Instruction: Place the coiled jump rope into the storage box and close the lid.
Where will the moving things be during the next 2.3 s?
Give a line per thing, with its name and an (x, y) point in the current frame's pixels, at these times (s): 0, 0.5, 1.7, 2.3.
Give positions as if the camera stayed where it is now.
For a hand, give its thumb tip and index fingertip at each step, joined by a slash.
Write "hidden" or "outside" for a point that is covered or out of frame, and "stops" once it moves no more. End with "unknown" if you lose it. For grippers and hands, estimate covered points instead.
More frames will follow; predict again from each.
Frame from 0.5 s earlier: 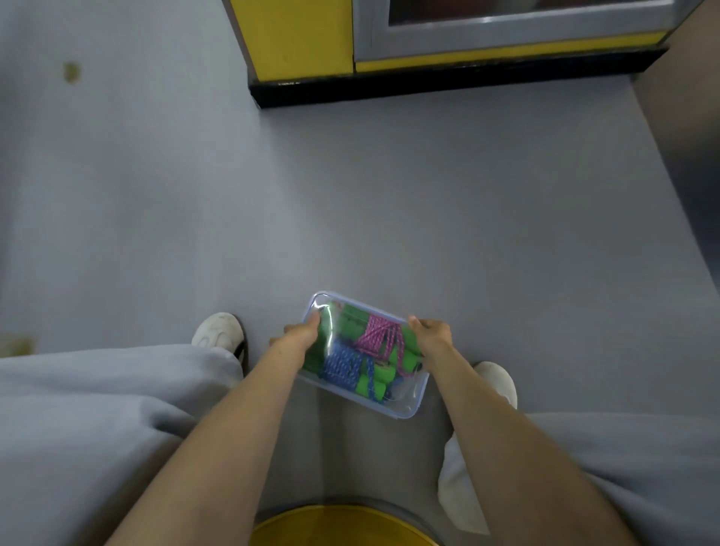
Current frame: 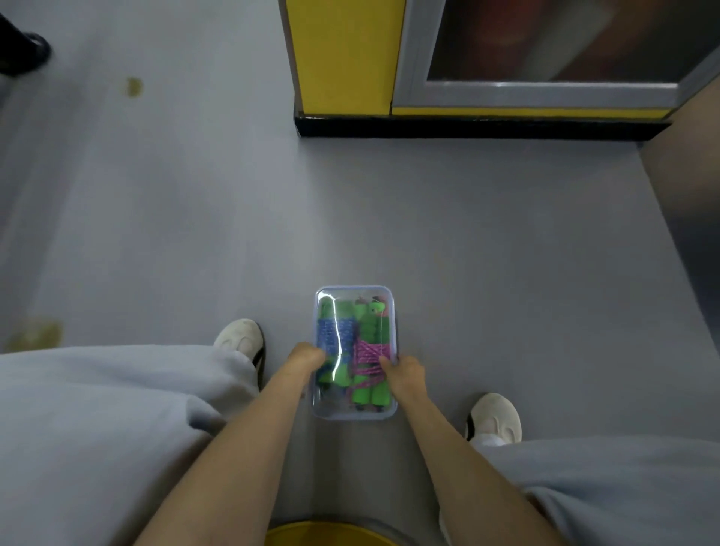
clear lidded plastic box of jump ropes: (354, 351) (365, 315) (349, 170) (343, 143)
left hand: (327, 355)/(317, 357) (292, 309)/(279, 303) (312, 188)/(305, 190) (322, 168)/(319, 170)
right hand: (380, 361)/(389, 370) (347, 361)/(346, 368) (385, 185)/(387, 185) (374, 161)/(373, 160)

